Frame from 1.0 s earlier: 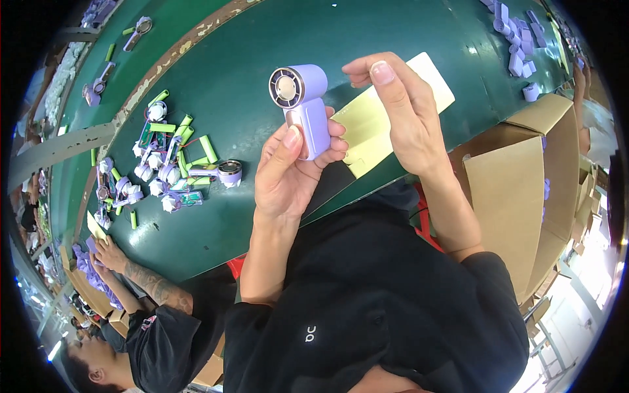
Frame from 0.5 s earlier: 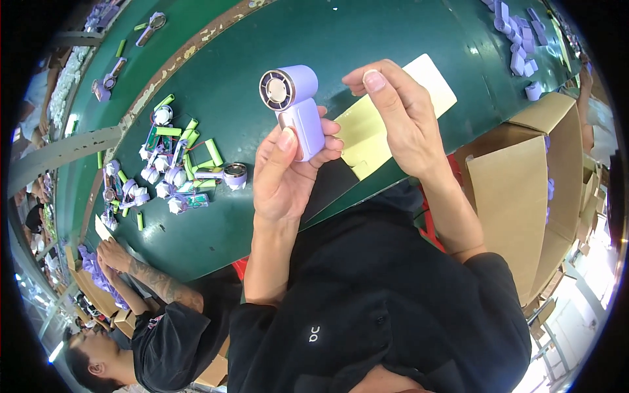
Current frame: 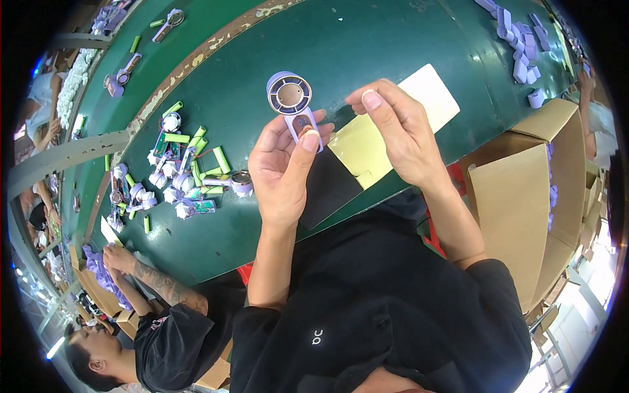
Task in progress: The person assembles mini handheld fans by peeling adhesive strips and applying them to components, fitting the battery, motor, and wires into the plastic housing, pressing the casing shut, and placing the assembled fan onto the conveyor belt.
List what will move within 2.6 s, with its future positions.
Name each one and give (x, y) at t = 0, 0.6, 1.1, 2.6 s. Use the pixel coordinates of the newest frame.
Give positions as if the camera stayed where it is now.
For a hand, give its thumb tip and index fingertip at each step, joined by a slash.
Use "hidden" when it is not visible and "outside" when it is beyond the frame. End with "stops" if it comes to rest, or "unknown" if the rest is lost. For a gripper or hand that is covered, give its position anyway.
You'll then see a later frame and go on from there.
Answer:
assembled purple handheld fan: (297, 111) outside hidden outside
purple fan subassembly with green battery: (233, 183) (233, 183) (233, 183) (405, 57)
left hand: (310, 132)/(303, 107) outside (170, 27)/(161, 24) (360, 56)/(358, 43)
right hand: (367, 94)/(355, 102) (355, 108)/(358, 103) (334, 130)/(336, 122) outside

